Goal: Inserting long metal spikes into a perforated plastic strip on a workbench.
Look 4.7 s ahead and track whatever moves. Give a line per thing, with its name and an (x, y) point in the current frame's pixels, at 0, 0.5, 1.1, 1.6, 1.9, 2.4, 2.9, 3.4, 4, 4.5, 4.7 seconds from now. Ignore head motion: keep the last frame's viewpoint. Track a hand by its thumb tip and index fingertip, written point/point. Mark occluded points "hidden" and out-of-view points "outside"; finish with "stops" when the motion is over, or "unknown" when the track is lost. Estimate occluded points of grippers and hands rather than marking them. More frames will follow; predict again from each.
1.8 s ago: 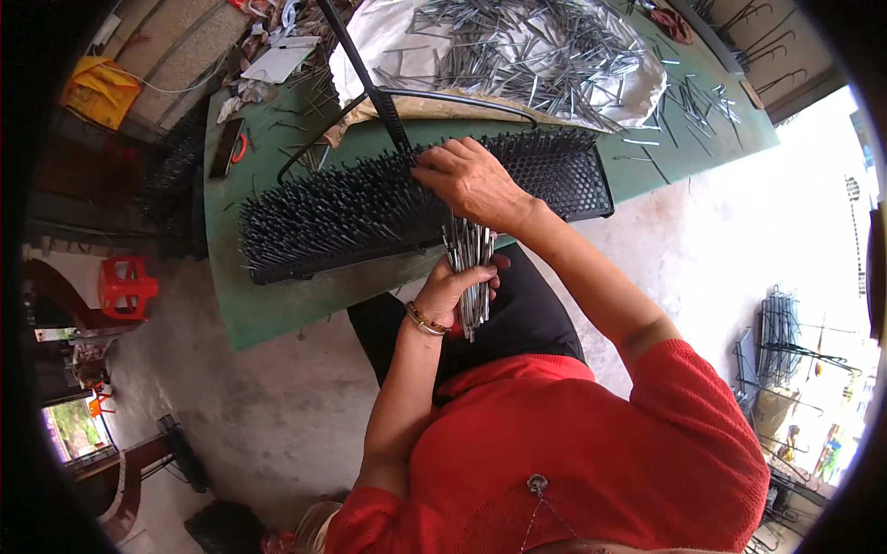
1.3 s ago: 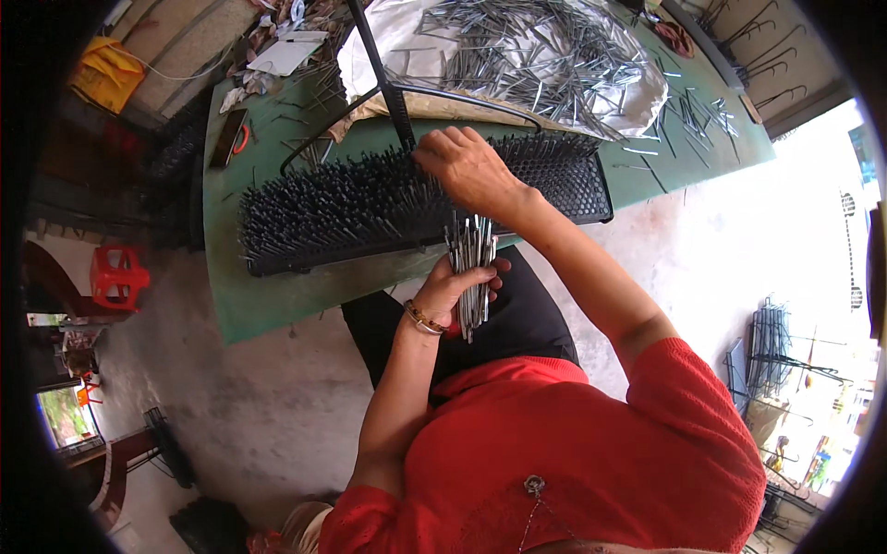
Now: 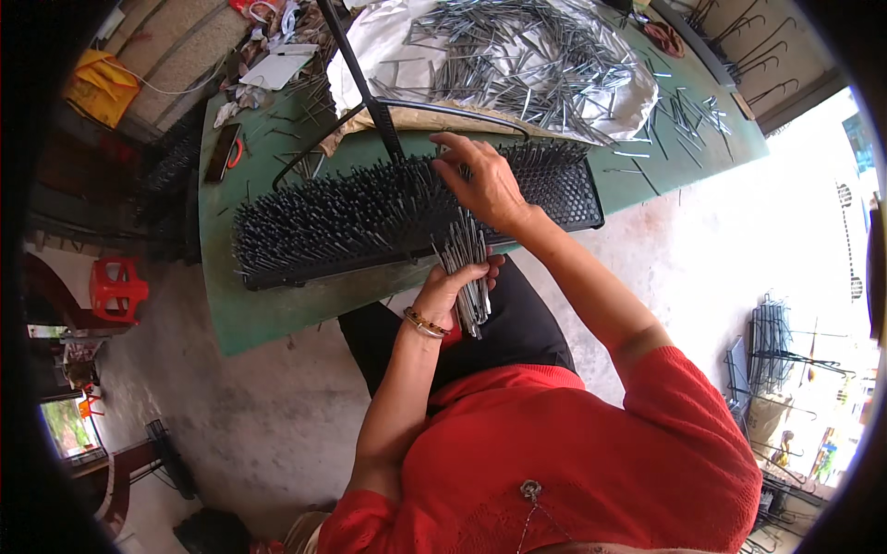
left hand: (483, 268)/(488, 251) (478, 269)/(485, 255) (486, 272)/(490, 253) (465, 258)/(479, 249) (479, 263)/(480, 255) (483, 268)/(484, 254) (484, 272)/(484, 254) unknown
right hand: (440, 166)/(436, 141) (438, 186)/(430, 170) (468, 197)/(468, 207) (467, 192)/(467, 199) (474, 184)/(474, 189) (442, 162)/(442, 150) (442, 159)/(441, 146) (438, 177)/(433, 161) (453, 178)/(447, 166) (470, 174)/(461, 163) (475, 169)/(464, 160)

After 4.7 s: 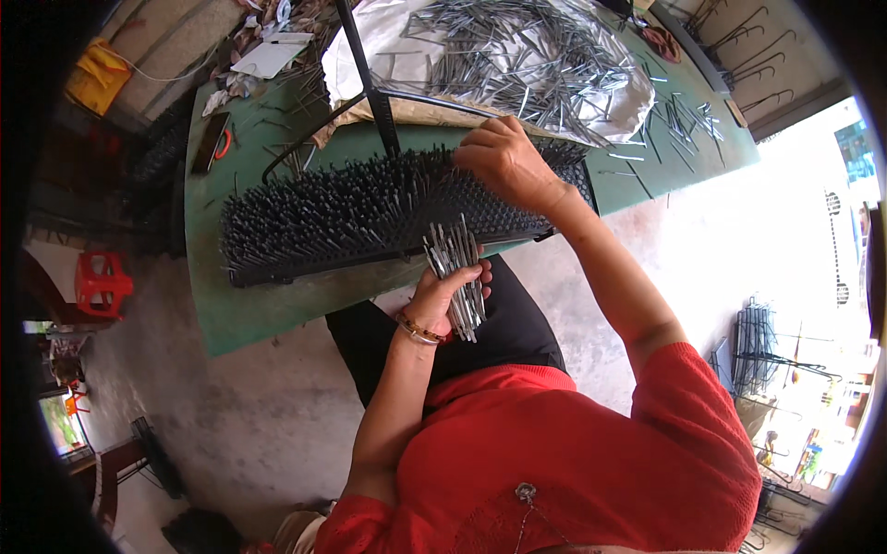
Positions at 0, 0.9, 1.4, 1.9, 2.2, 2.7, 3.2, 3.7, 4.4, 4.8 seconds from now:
few long metal spikes: hidden (471, 235) (474, 161) hidden hidden hidden hidden hidden hidden hidden
right hand: (474, 166)/(464, 158) (461, 213)/(469, 223) (484, 137)/(487, 135) (475, 157)/(474, 145) (470, 171)/(468, 159) (472, 171)/(465, 156) (490, 146)/(487, 131) (481, 165)/(476, 151) (467, 164)/(464, 151) (472, 177)/(474, 163)

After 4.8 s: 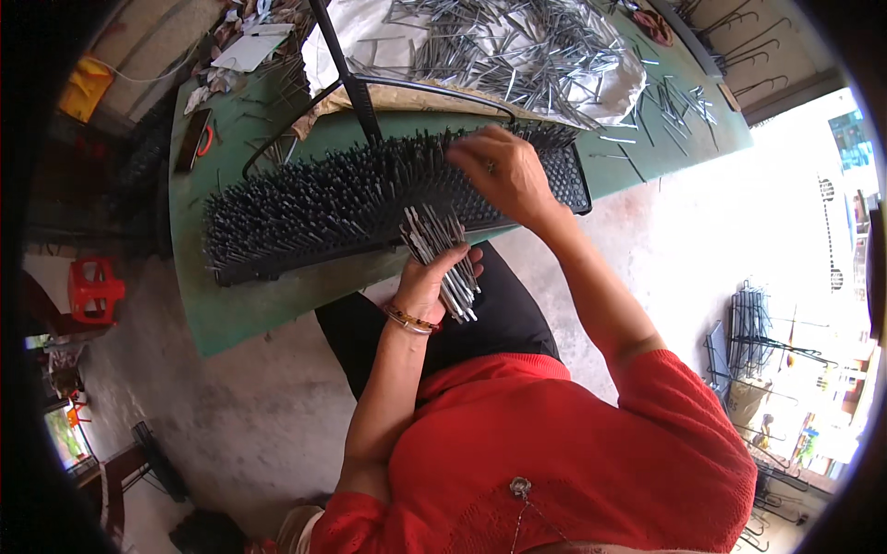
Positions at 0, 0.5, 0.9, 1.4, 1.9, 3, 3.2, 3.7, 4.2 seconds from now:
few long metal spikes: hidden hidden hidden hidden hidden (462, 195) (457, 162) hidden hidden
right hand: (456, 163)/(458, 148) (460, 171)/(465, 163) (430, 151)/(431, 134) (427, 165)/(419, 143) (425, 163)/(414, 145) (463, 155)/(463, 154) (459, 137)/(460, 128) (446, 149)/(446, 132) (456, 180)/(456, 169)

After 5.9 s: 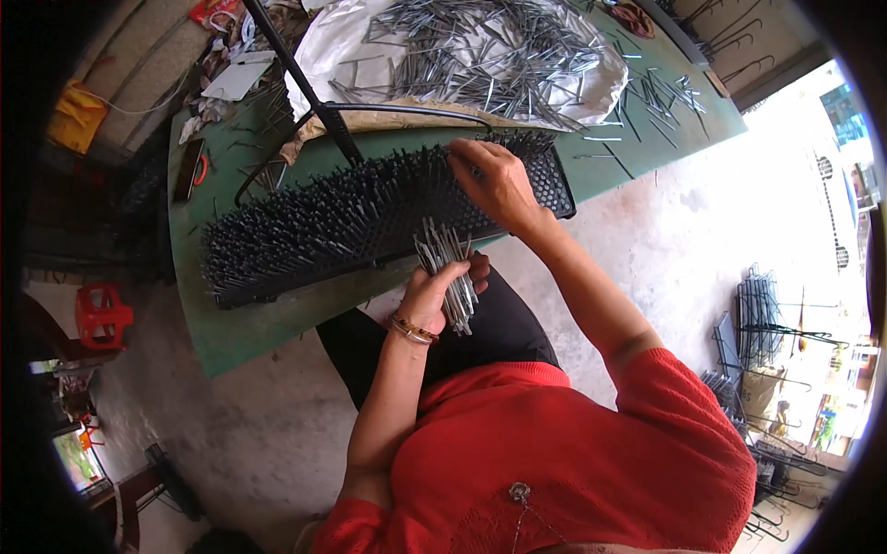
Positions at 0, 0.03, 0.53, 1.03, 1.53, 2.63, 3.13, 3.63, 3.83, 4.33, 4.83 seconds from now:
few long metal spikes: hidden hidden hidden hidden hidden hidden hidden (487, 243) (501, 184) (491, 152) hidden
left hand: (464, 264)/(471, 255) (464, 264)/(471, 255) (459, 262)/(464, 253) (455, 249)/(460, 240) (472, 250)/(481, 243) (473, 256)/(475, 249) (479, 257)/(489, 243) (478, 247)/(482, 234) (473, 248)/(477, 240) (479, 254)/(485, 244) unknown
right hand: (456, 164)/(456, 147) (456, 165)/(454, 148) (455, 166)/(452, 156) (464, 233)/(470, 233) (475, 144)/(477, 124) (466, 173)/(464, 154) (474, 234)/(479, 241) (487, 210)/(487, 213) (509, 157)/(509, 153) (496, 130)/(497, 121) (486, 152)/(484, 131)

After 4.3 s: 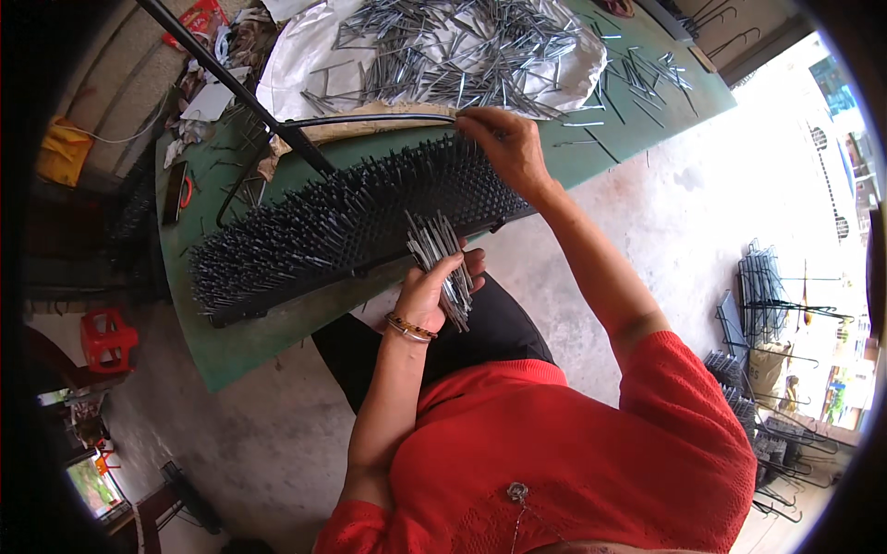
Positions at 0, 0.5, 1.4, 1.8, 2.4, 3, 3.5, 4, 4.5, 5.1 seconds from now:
few long metal spikes: hidden hidden (466, 237) (470, 149) hidden hidden hidden hidden hidden hidden
right hand: (464, 126)/(465, 117) (456, 150)/(451, 129) (454, 212)/(469, 225) (476, 132)/(479, 129) (456, 157)/(453, 142) (451, 155)/(448, 141) (450, 166)/(440, 146) (462, 141)/(460, 116) (451, 162)/(454, 144) (483, 176)/(483, 177)

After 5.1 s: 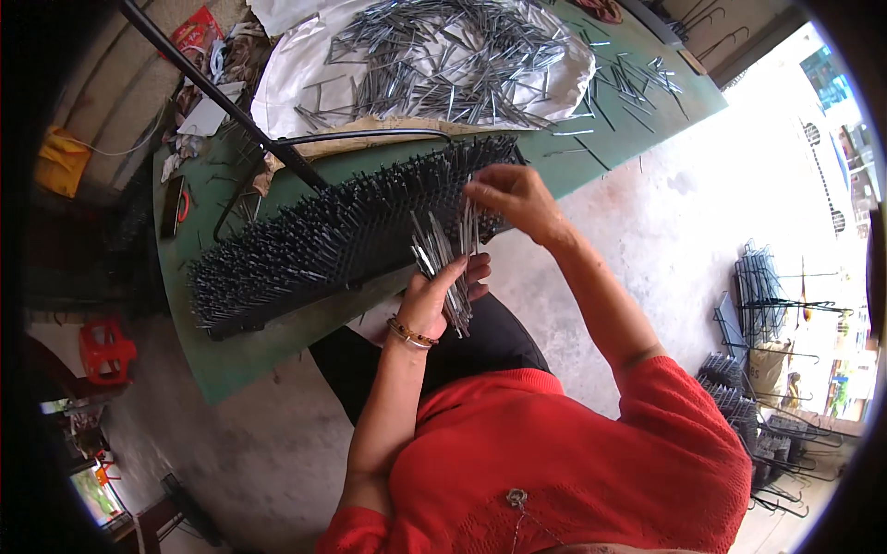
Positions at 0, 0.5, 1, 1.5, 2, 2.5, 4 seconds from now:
bundle of long metal spikes: (445, 273) (443, 274) (444, 276) (445, 277) (449, 278) (448, 278) (462, 277)
few long metal spikes: (470, 222) (472, 152) (472, 151) hidden hidden hidden hidden
right hand: (471, 188)/(472, 190) (476, 129)/(479, 124) (476, 131)/(482, 120) (461, 149)/(463, 133) (469, 145)/(472, 129) (467, 149)/(467, 132) (497, 140)/(494, 139)

